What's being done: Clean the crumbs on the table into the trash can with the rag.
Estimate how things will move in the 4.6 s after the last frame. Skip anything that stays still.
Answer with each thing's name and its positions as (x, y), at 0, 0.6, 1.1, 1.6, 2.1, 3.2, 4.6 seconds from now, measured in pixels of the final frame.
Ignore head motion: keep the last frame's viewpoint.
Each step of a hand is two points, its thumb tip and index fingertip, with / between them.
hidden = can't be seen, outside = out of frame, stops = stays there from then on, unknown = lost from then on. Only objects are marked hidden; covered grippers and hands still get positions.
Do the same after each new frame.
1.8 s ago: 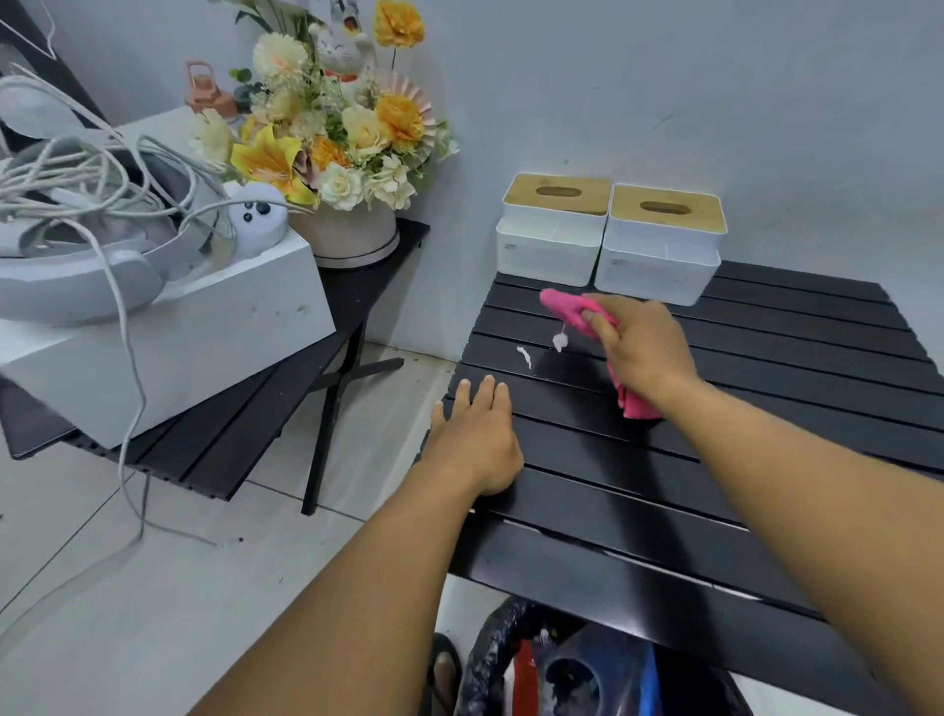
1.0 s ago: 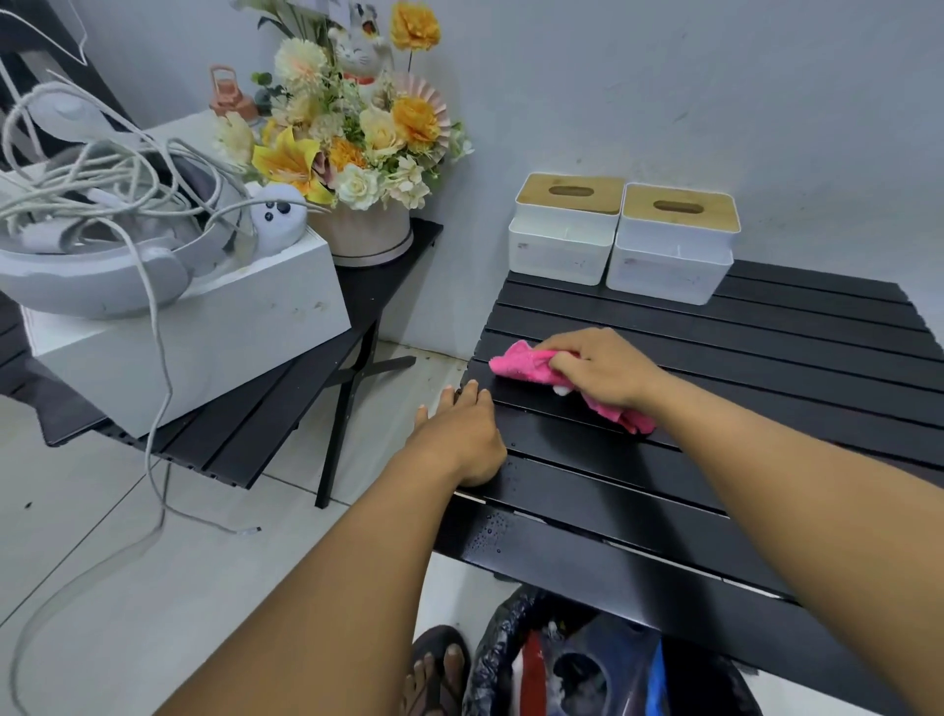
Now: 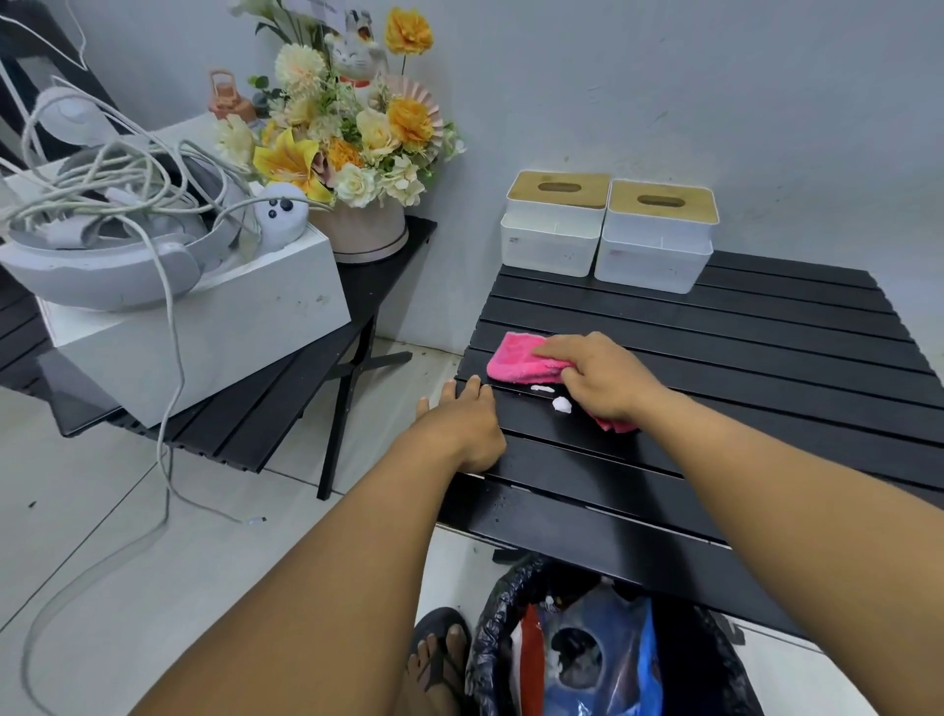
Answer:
pink rag: (540, 366) (567, 434) (595, 437) (607, 496) (638, 451) (604, 499) (649, 473)
round white crumb: (562, 404) (562, 404) (562, 404) (562, 404) (562, 404) (592, 535) hidden
left hand: (482, 426)/(482, 381) (492, 463)/(495, 411) (495, 469)/(498, 419) (496, 471)/(499, 420) (500, 469)/(501, 419) (503, 471)/(507, 419) (519, 466)/(528, 411)
right hand: (574, 369)/(533, 351) (607, 446)/(554, 423) (616, 456)/(592, 402) (620, 492)/(587, 465) (641, 436)/(611, 412) (634, 511)/(586, 488) (632, 487)/(635, 405)

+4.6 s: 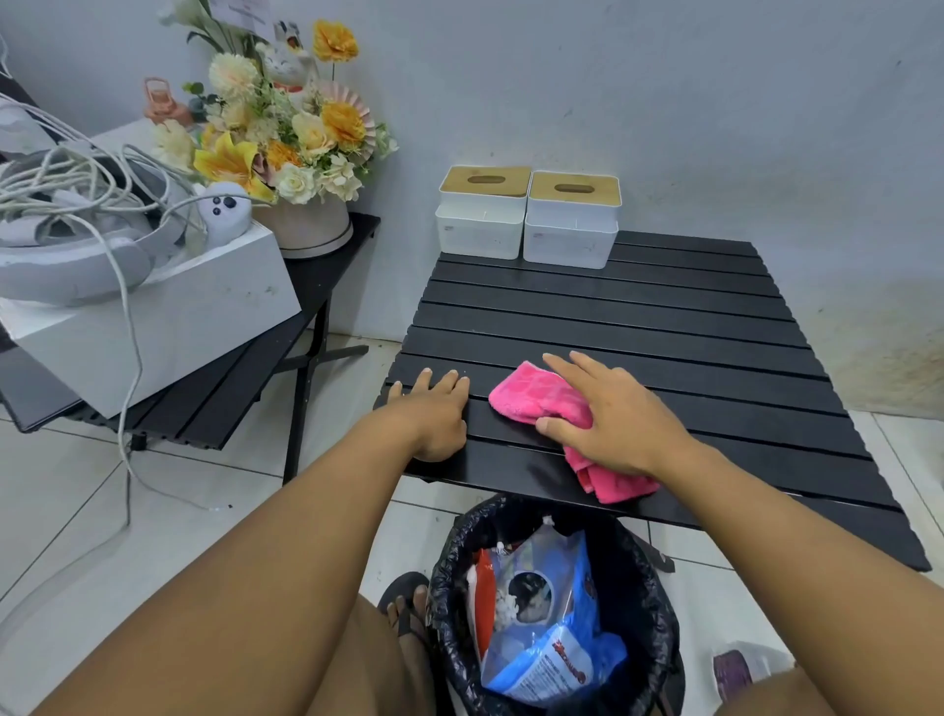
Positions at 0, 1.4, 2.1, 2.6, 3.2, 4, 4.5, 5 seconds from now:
pink rag: (558, 409) (628, 340) (621, 340) (574, 359) (425, 386) (500, 431) (527, 468) (613, 361)
small white paper scrap: hidden (406, 404) (406, 404) (406, 404) (406, 404) (502, 467) (522, 507) hidden
left hand: (455, 418)/(462, 373) (552, 339)/(533, 345) (566, 364)/(555, 333) (504, 356)/(504, 333) (347, 393)/(380, 372) (407, 385)/(423, 388) (455, 386)/(477, 360) (502, 378)/(508, 347)
right hand: (543, 420)/(546, 356) (618, 317)/(661, 282) (628, 337)/(618, 317) (583, 348)/(563, 324) (451, 388)/(402, 379) (543, 418)/(504, 443) (568, 457)/(507, 465) (624, 360)/(597, 327)

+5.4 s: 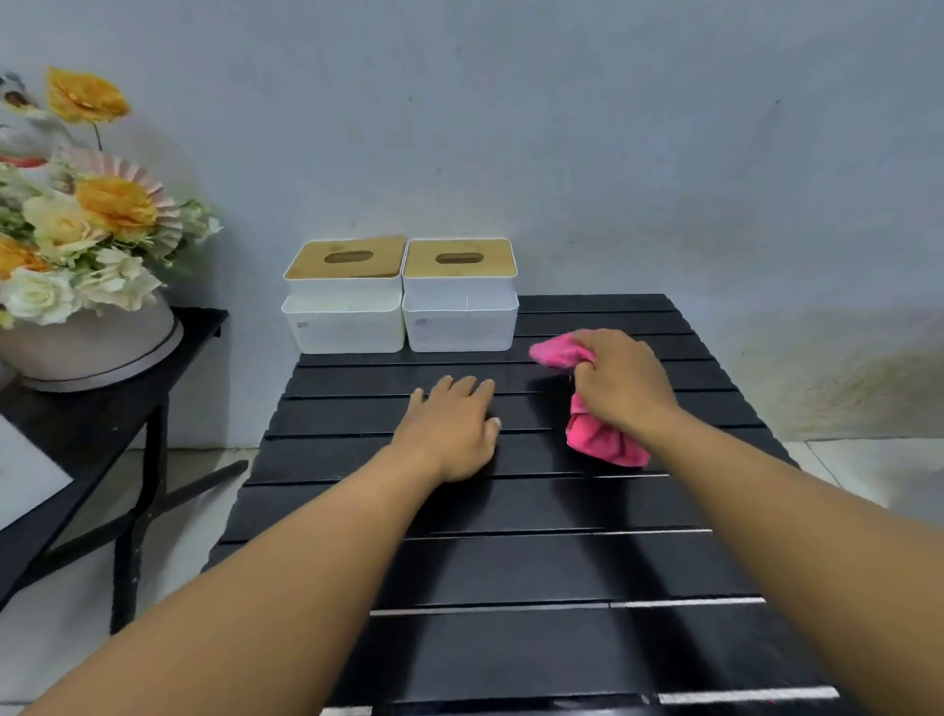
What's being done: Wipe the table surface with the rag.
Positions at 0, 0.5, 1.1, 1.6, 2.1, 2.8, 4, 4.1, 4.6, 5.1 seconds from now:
pink rag: (584, 399) (568, 338) (547, 327) (572, 327) (645, 317) (605, 324) (656, 327) (659, 326) (647, 323) (643, 321)
left hand: (496, 416)/(488, 381) (518, 381)/(505, 372) (516, 378)/(507, 357) (518, 374)/(509, 351) (521, 388)/(517, 377) (583, 379)/(565, 338) stops
right hand: (598, 366)/(548, 345) (566, 339)/(561, 318) (548, 341)/(548, 319) (558, 345)/(571, 315) (631, 334)/(641, 301) (612, 334)/(602, 298) (638, 328)/(667, 310) (639, 319)/(666, 311) (620, 303)/(654, 297) (618, 294)/(652, 303)

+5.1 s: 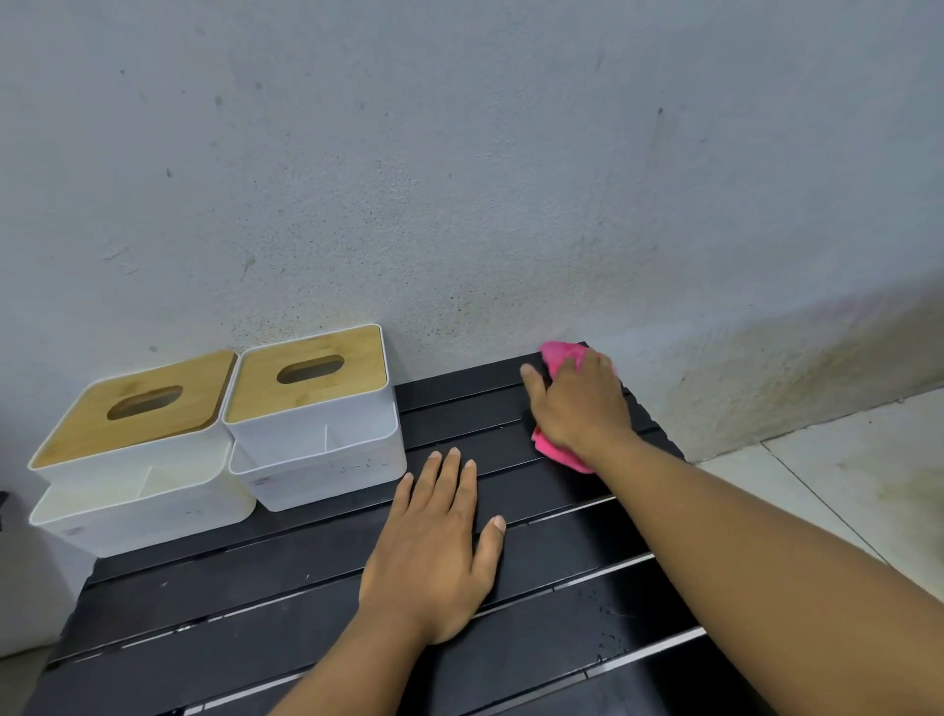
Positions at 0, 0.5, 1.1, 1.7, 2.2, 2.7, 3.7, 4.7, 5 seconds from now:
pink rag: (566, 391) (526, 426) (551, 380) (597, 421) (535, 417) (557, 392) (550, 386) (559, 387) (519, 413)
right hand: (528, 368)/(572, 362) (516, 443)/(517, 391) (549, 382)/(517, 350) (592, 432)/(600, 391) (528, 429)/(522, 394) (563, 401)/(547, 375) (556, 393)/(529, 360) (569, 391)/(541, 364) (531, 423)/(504, 395)

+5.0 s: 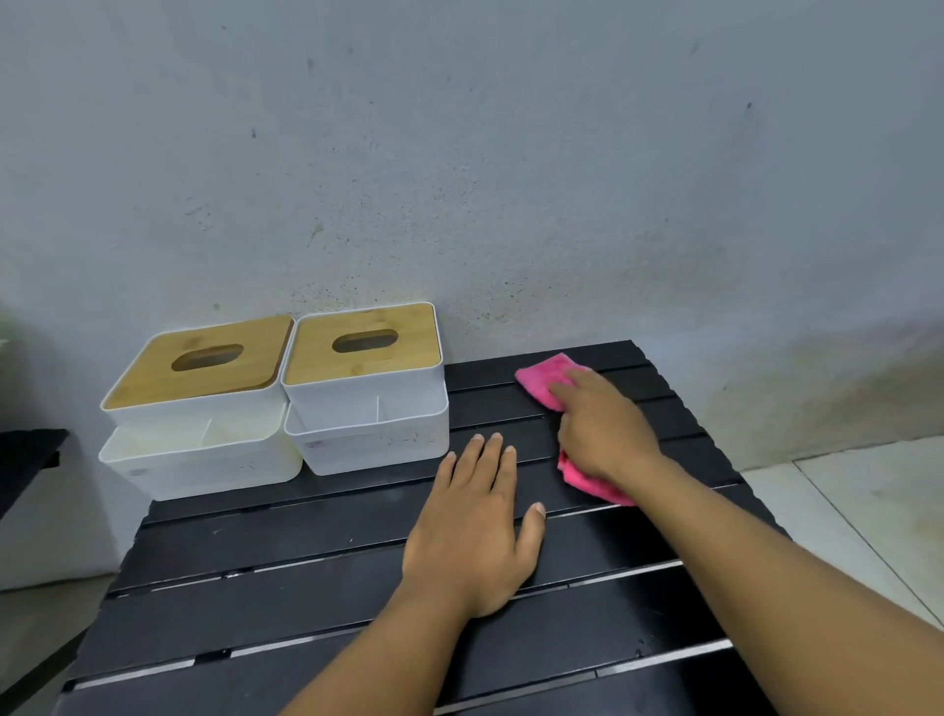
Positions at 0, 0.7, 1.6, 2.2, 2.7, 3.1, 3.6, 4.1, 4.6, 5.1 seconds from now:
pink rag: (563, 404) (602, 398) (659, 448) (656, 532) (659, 532) (682, 543) (673, 526) stops
white tissue box with wooden lid: (366, 387) (366, 387) (366, 387) (366, 387) (401, 388) (510, 381) (596, 362) (623, 355) stops
left hand: (539, 499)/(512, 435) (540, 498)/(512, 435) (540, 499)/(511, 439) (485, 454)/(464, 421) (403, 440)/(392, 443) (522, 424)/(508, 433) (606, 401)/(591, 399) (644, 384)/(627, 364) (611, 394)/(593, 405) (610, 401)/(603, 380)
right hand: (575, 415)/(549, 385) (602, 406)/(593, 376) (667, 461)/(647, 413) (679, 542)/(626, 499) (681, 542)/(632, 497) (706, 552)/(656, 504) (690, 530)/(645, 488) stops

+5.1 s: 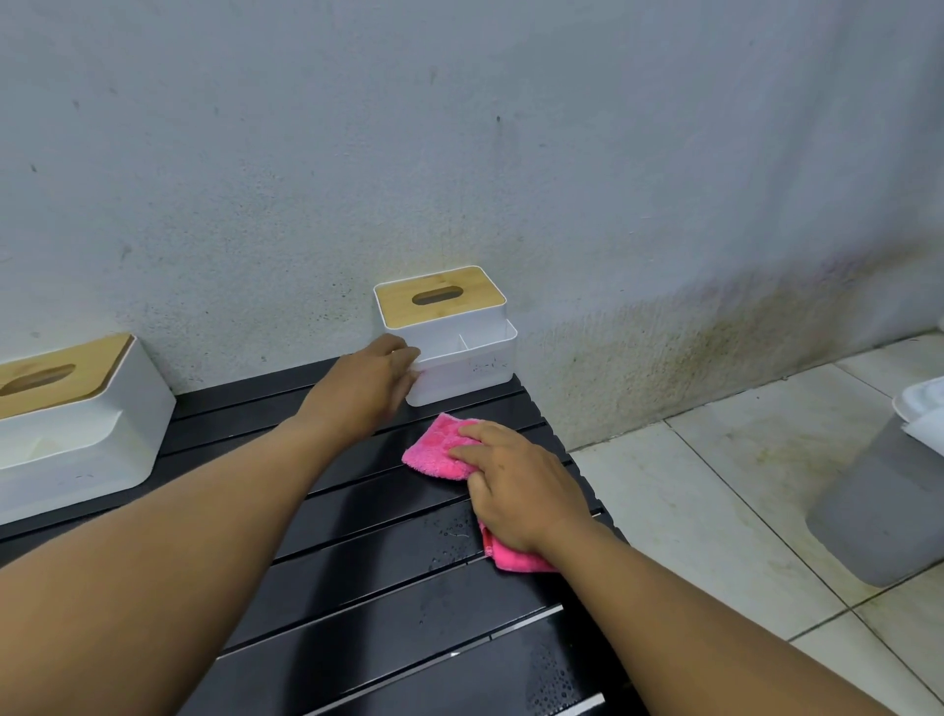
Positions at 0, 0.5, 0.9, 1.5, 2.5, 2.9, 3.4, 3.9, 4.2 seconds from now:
pink rag: (465, 469) (455, 472) (315, 434) (306, 400) (271, 435) (330, 392) (308, 437) (331, 399) (249, 423)
left hand: (413, 373)/(413, 358) (241, 489)/(246, 474) (189, 519)/(186, 482) (185, 516)/(179, 471) stops
right hand: (474, 467)/(449, 443) (467, 468)/(433, 440) (310, 400)/(288, 370) (309, 411)/(302, 385) (275, 457)/(280, 417) (319, 404)/(329, 363) (288, 455)/(319, 416) (308, 407)/(335, 380) (247, 442)/(247, 402)

